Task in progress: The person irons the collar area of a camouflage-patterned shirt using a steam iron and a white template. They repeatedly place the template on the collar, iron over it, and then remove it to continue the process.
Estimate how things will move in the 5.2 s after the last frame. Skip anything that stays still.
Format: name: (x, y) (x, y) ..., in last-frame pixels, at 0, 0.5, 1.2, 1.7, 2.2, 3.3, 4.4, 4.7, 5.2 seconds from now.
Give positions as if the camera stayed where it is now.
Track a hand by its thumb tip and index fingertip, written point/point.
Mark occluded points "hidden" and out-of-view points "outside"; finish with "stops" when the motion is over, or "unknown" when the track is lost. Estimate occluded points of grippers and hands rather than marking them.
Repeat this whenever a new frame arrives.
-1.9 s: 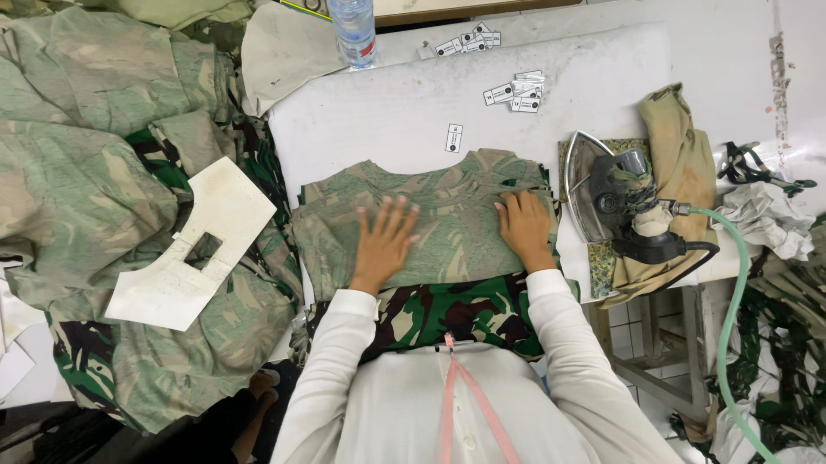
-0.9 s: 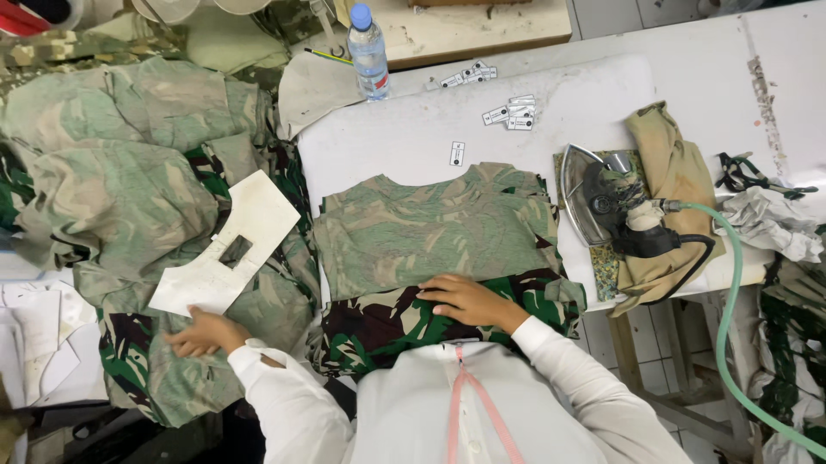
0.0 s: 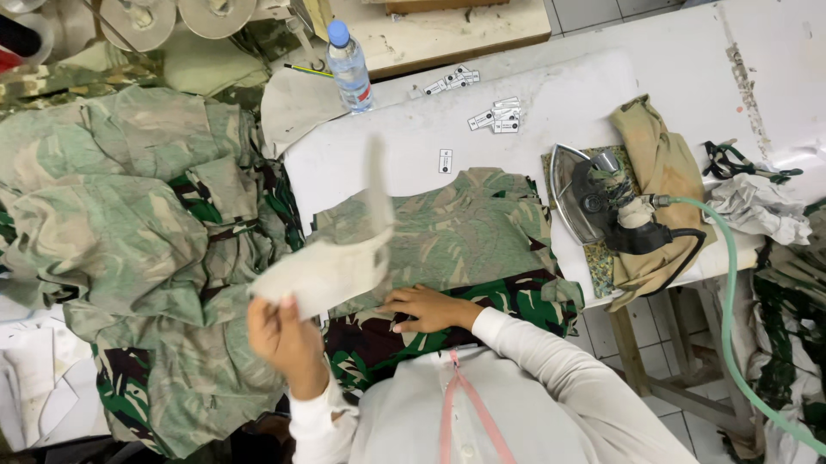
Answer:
white collar template with window: (346, 258) (427, 266) (433, 256) (427, 250) (428, 250) (428, 254) (425, 261) stops
small white size label: (445, 161) (445, 161) (445, 161) (445, 161) (445, 161) (445, 161) (442, 161) (447, 200) (427, 261)
left hand: (286, 296)/(283, 295) (363, 272)/(347, 263) (415, 276)/(399, 245) (412, 274)/(393, 240) (412, 273)/(394, 238) (407, 279)/(395, 242) (406, 282)/(394, 245) (406, 281)/(401, 249) (409, 286)/(417, 260)
right hand: (394, 330)/(378, 312) (464, 262)/(469, 234) (466, 251)/(472, 226) (457, 250)/(467, 222) (458, 246)/(467, 223) (462, 251)/(468, 225) (444, 166)/(445, 151) (449, 196)/(449, 192) (434, 259)/(438, 259)

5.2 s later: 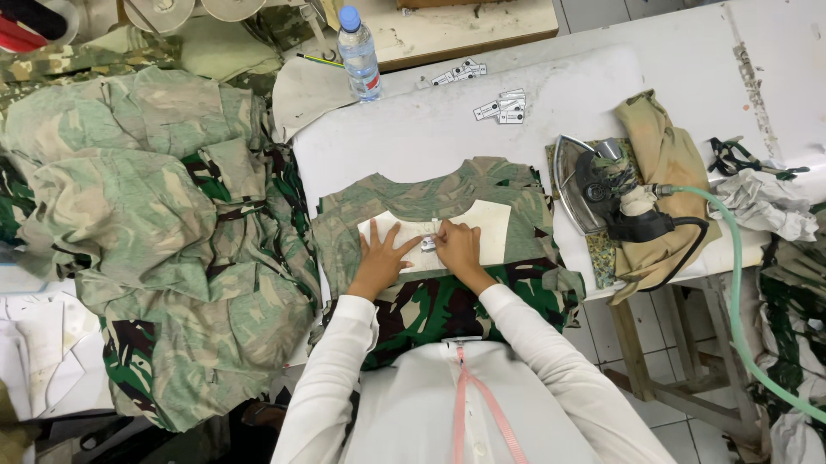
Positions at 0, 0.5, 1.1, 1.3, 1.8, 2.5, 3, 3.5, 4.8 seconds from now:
white collar template with window: (434, 242) (434, 242) (434, 242) (434, 242) (434, 242) (434, 242) (253, 268) (228, 270) (228, 270)
steam iron with green hose: (609, 193) (609, 193) (600, 186) (609, 187) (487, 238) (431, 225) (609, 176) stops
camouflage shirt panel: hidden hidden hidden hidden hidden hidden (438, 304) (443, 308) (430, 242)
left hand: (411, 264)/(420, 238) (412, 265)/(424, 244) (405, 263)/(420, 241) (406, 264)/(421, 240) (406, 265)/(419, 244) (376, 254)/(345, 236) (242, 314)/(187, 319) (402, 355)/(398, 340) (348, 212)/(350, 211)
right hand: (437, 240)/(441, 240) (442, 241)/(455, 226) (561, 172)/(600, 127) (586, 168)/(604, 149) (468, 240)/(463, 214) (396, 209)/(411, 192) (589, 147)/(614, 127) (524, 305)/(526, 304) (502, 205)/(492, 191)

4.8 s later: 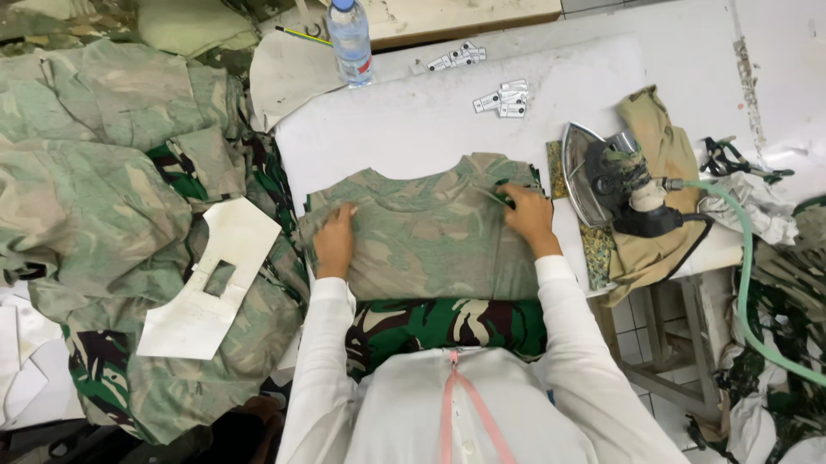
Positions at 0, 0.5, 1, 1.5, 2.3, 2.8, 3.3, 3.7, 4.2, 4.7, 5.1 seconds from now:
white collar template with window: (214, 278) (214, 278) (211, 279) (219, 276) (429, 247) (425, 225) stops
left hand: (345, 214)/(348, 212) (430, 263)/(432, 229) (182, 318)/(142, 347) (188, 290)/(185, 312) (360, 232)/(358, 233) (401, 230)/(396, 205) (408, 245)/(398, 210) stops
right hand: (508, 207)/(497, 192) (459, 218)/(449, 195) (437, 272)/(421, 257) (483, 190)/(487, 177) (508, 228)/(514, 211) (463, 208)/(471, 184) stops

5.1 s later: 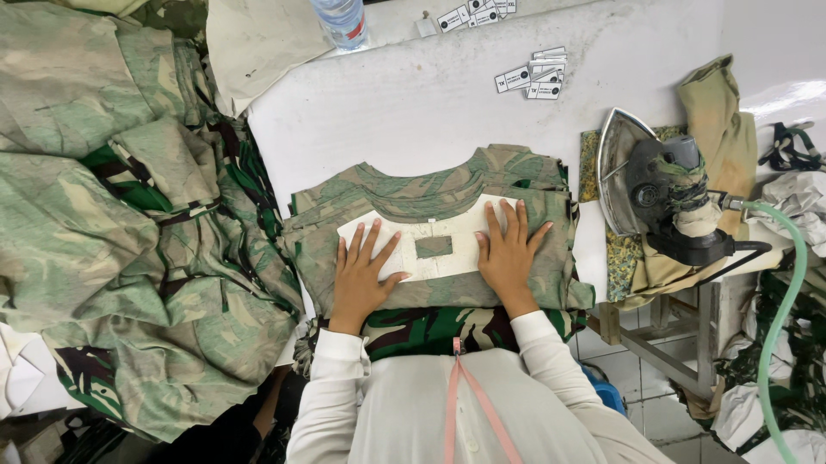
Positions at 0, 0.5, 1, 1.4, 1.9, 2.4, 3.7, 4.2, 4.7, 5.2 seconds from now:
white collar template with window: (432, 246) (430, 247) (430, 247) (430, 247) (430, 247) (430, 247) (430, 247) (398, 242) (224, 272) (224, 272)
steam iron with green hose: (659, 191) (659, 191) (659, 191) (659, 191) (659, 191) (659, 191) (450, 253) (515, 264) (649, 201) (649, 201)
small white size label: hidden hidden (443, 122) (427, 135) (435, 167) (436, 257) hidden (432, 258) stops
camouflage shirt panel: hidden hidden hidden hidden hidden hidden hidden (444, 397) (444, 397) (440, 361)
left hand: (411, 275)/(401, 235) (410, 274)/(400, 234) (407, 274)/(400, 234) (409, 277)/(400, 237) (409, 280)/(402, 241) (413, 287)/(424, 262) (380, 259)/(353, 239) (340, 282)/(296, 269) (385, 388)/(391, 384) (395, 377)/(397, 369)
right hand: (475, 231)/(486, 206) (488, 211)/(494, 192) (462, 77)/(481, 41) (437, 135)/(437, 115) (448, 160)/(446, 162) (448, 247)/(455, 247) (424, 256)/(443, 235) (496, 261)/(527, 233) (547, 318)/(561, 290) (550, 319)/(543, 316)

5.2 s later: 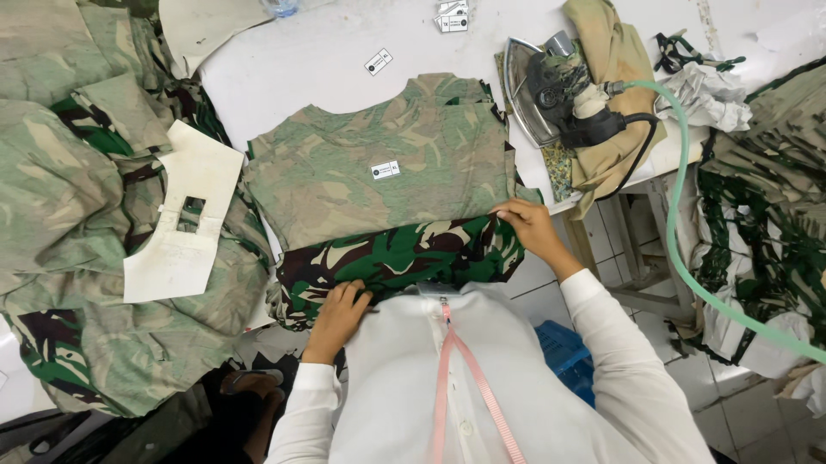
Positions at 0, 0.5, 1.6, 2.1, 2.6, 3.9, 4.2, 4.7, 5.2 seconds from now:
white collar template with window: (187, 214) (187, 214) (187, 214) (187, 214) (187, 214) (393, 171) stops
camouflage shirt panel: (400, 258) (403, 263) (388, 182) stops
left hand: (367, 304)/(368, 295) (349, 281)/(351, 288) (293, 177)/(295, 171) (362, 169)/(360, 147) (152, 290)/(121, 322) (355, 168)/(342, 141) (364, 188)/(346, 157) stops
right hand: (498, 213)/(492, 212) (517, 232)/(503, 223) (474, 131)/(467, 129) (426, 153)/(417, 132) (395, 240)/(378, 240) (426, 166)/(427, 137) stops

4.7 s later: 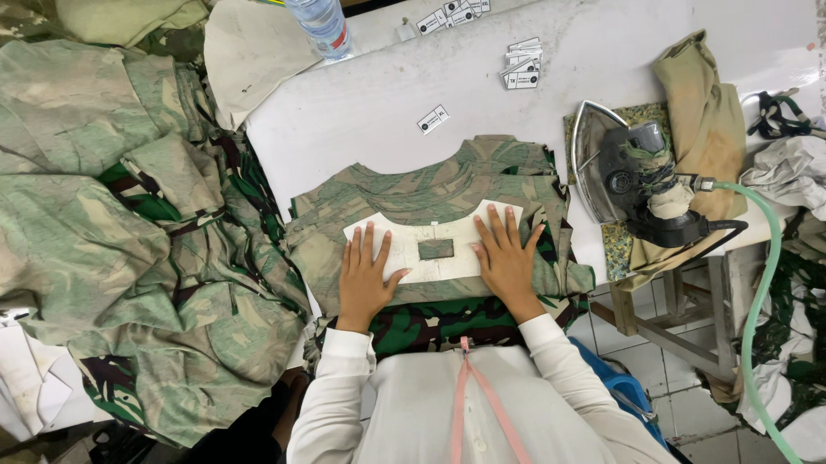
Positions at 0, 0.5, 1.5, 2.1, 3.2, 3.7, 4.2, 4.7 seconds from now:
small white size label: (432, 119) (432, 119) (432, 119) (432, 119) (434, 124) (452, 153) (433, 247) (435, 249)
left hand: (410, 271)/(390, 233) (410, 270)/(391, 232) (411, 268)/(391, 232) (413, 271)/(400, 234) (412, 271)/(401, 234) (410, 272)/(406, 237) (410, 274)/(423, 249) (409, 275)/(424, 251)
right hand: (473, 244)/(474, 218) (473, 241)/(477, 215) (471, 246)/(477, 215) (471, 247)/(477, 217) (445, 125)/(443, 118) (457, 158)/(455, 155) (441, 246)/(442, 228) (615, 163)/(665, 123)

